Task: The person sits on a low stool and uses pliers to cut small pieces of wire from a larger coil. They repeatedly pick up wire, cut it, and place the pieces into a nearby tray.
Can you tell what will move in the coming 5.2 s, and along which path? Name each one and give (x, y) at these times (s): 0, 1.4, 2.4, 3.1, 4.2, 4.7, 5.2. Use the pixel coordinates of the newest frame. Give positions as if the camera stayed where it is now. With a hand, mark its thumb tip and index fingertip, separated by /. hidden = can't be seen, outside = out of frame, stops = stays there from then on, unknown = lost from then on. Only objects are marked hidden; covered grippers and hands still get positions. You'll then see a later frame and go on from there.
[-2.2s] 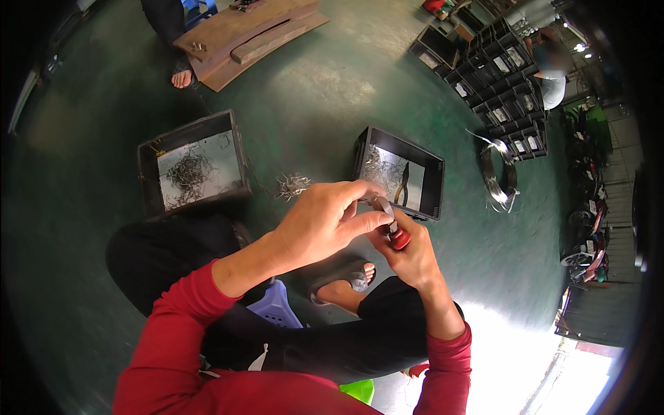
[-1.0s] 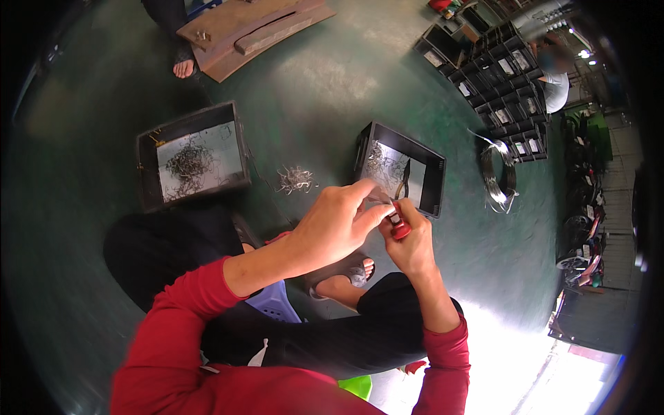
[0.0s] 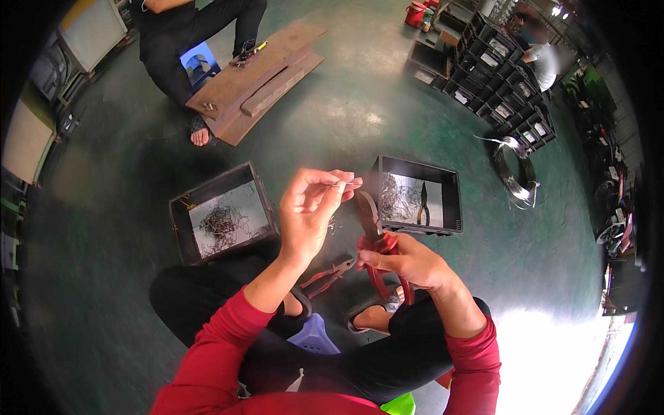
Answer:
large red-handled pliers: (378, 244) (394, 235) (396, 231) (362, 240) (416, 213) (430, 220) (420, 216)
worn red-and-black pliers: (331, 274) (331, 274) (331, 274) (331, 274) (331, 274) (330, 270) (362, 206)
small bent wire hook: (342, 184) (363, 201) (338, 185) (332, 179) (418, 154) (419, 169) (407, 164)
left hand: (339, 186)/(336, 182) (354, 206)/(368, 201) (336, 190)/(339, 188) (331, 180)/(334, 175) (336, 250)/(328, 231) (325, 280)/(321, 272) (352, 231)/(354, 206)
right hand: (363, 253)/(357, 255) (375, 245)/(386, 238) (381, 243)/(384, 240) (345, 245)/(342, 257) (404, 198)/(394, 217) (414, 223)/(412, 231) (405, 220)/(403, 228)

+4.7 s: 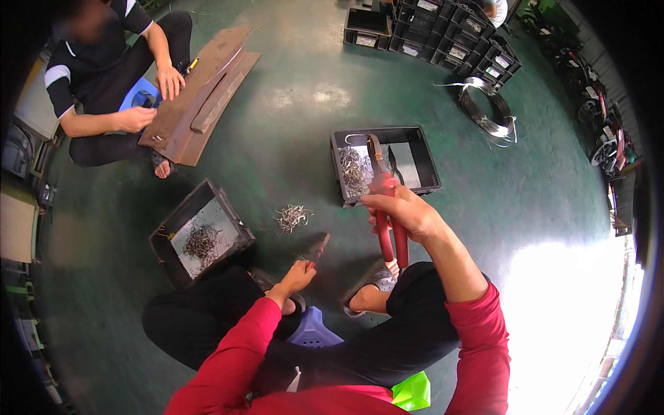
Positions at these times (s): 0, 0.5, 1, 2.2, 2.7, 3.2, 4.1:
large red-handled pliers: (384, 187) (371, 185) (351, 181) (350, 184) (357, 185) (367, 189) (411, 167)
worn red-and-black pliers: (311, 260) (296, 194) (268, 202) (287, 213) (284, 223) (295, 212) (308, 263)
small bent wire hook: (355, 136) (340, 135) (313, 131) (311, 143) (315, 149) (333, 145) hidden
left hand: (313, 271)/(309, 264) (311, 218)/(307, 193) (289, 207)/(284, 185) (305, 227)/(301, 209) (304, 232)/(308, 217) (311, 230)/(306, 207) (306, 225)/(304, 223)
right hand: (365, 195)/(368, 204) (354, 195)/(357, 203) (338, 198)/(343, 203) (343, 200)/(357, 187) (357, 202)/(364, 181) (357, 203)/(360, 196) (403, 173)/(400, 166)

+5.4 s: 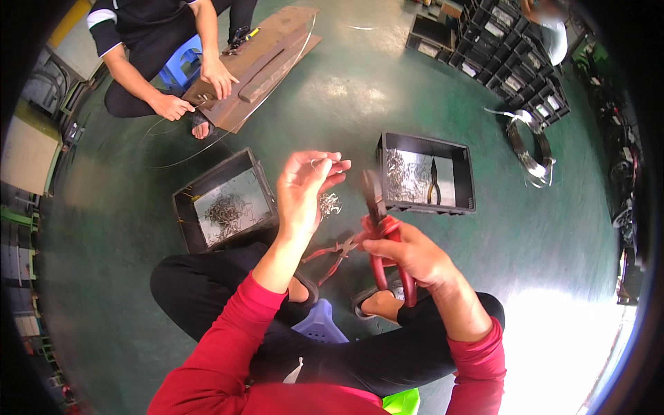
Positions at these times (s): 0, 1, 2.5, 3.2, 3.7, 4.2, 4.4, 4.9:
large red-handled pliers: (382, 228) (372, 222) (394, 222) (395, 216) (369, 232) (360, 228) (367, 226) (382, 216)
small bent wire hook: (324, 162) (331, 174) (362, 192) (337, 177) (313, 169) (319, 172) (324, 174) (338, 175)
left hand: (326, 162)/(327, 155) (326, 179)/(336, 170) (346, 200)/(361, 186) (336, 181)/(340, 183) (316, 168)/(316, 164) (316, 173)/(314, 171) (319, 174)/(317, 168) (323, 182)/(328, 180)
right hand: (367, 243)/(363, 224) (357, 239)/(356, 219) (375, 227)/(387, 218) (383, 229)/(387, 213) (350, 242)/(350, 232) (340, 239)/(343, 229) (346, 235)/(351, 228) (368, 230)/(379, 217)

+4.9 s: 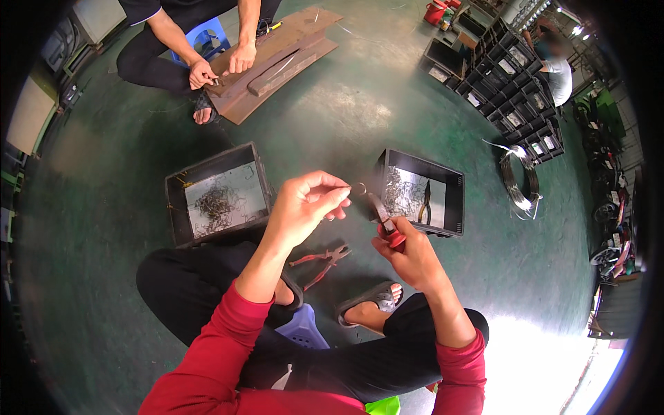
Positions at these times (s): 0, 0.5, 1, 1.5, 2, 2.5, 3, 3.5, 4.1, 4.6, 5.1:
large red-handled pliers: (390, 231) (386, 236) (387, 241) (397, 242) (397, 239) (400, 239) (457, 252) (432, 274) (425, 274) (445, 278) (408, 236)
small bent wire hook: (357, 187) (356, 186) (360, 199) (373, 210) (375, 208) (372, 215) (383, 201) (372, 205) (360, 218) hidden hidden
left hand: (345, 192)/(348, 190) (346, 193)/(351, 188) (349, 200)/(365, 197) (358, 211)/(379, 206) (364, 212)/(382, 207) (369, 213)/(376, 209) (379, 200)/(381, 201) (371, 204)/(370, 206) (360, 217)/(357, 218) (393, 205)/(391, 201) (315, 220)/(316, 218)
right hand: (376, 243)/(387, 232) (370, 246)/(378, 239) (371, 252)/(377, 245) (379, 248)/(391, 242) (380, 240)/(393, 235) (386, 254)/(389, 239) (443, 265)/(450, 254) (432, 287)/(435, 277) (424, 282)/(431, 275) (442, 293)/(449, 280) (407, 253)/(408, 243)

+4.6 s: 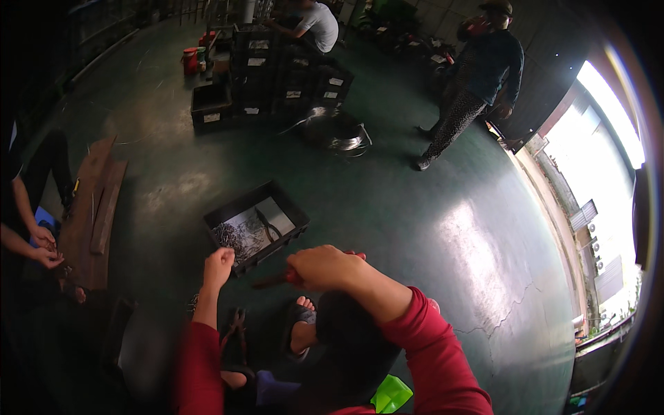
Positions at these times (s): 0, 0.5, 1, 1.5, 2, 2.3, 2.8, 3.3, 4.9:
large red-handled pliers: (290, 275) (255, 268) (223, 279) (243, 272) (260, 272) (255, 272) (253, 272) (276, 262) (288, 265)
left hand: (232, 255)/(230, 253) (207, 311)/(207, 309) (206, 304)/(208, 305) (201, 316)/(190, 301) (209, 316)/(207, 314) (208, 308)/(206, 308) (206, 311)/(204, 312) (207, 322)/(200, 317) (215, 336)/(211, 331)
right hand: (299, 286)/(296, 273) (265, 279)/(261, 271) (225, 289)/(226, 280) (248, 280)/(247, 274) (268, 278)/(263, 270) (267, 279)/(259, 272) (264, 280)/(260, 273) (278, 269)/(276, 260) (293, 273)/(284, 262)

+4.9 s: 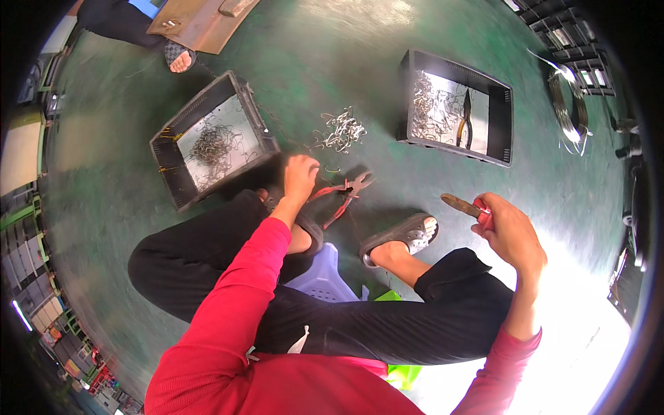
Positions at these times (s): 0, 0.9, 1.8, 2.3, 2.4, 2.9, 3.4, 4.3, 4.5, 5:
large red-handled pliers: (482, 216) (435, 221) (396, 246) (405, 243) (422, 235) (473, 202) (470, 188) (469, 173) (469, 175) (473, 178)
worn red-and-black pliers: (343, 194) (343, 194) (343, 194) (343, 194) (343, 194) (343, 194) (363, 141) (404, 166) (400, 167) (399, 187)
small bent wire hook: hidden (352, 132) (365, 170) (373, 169) (395, 145) (481, 112) (463, 98) (469, 93) (467, 95) (463, 101)
left hand: (317, 172)/(317, 163) (346, 126)/(352, 107) (344, 184)/(343, 179) (352, 181)/(357, 169) (358, 142)/(360, 125) (335, 203)/(338, 179) (366, 165)/(369, 125) (379, 201)/(401, 138) (380, 205)/(395, 142) (379, 226)/(398, 167)
right hand: (479, 229)/(484, 208) (413, 241)/(410, 224) (372, 267)/(366, 243) (378, 258)/(380, 255) (395, 240)/(395, 248) (456, 197)/(445, 205) (448, 181)/(446, 193) (451, 168)/(455, 174) (450, 169)/(457, 175) (459, 175)/(475, 177)

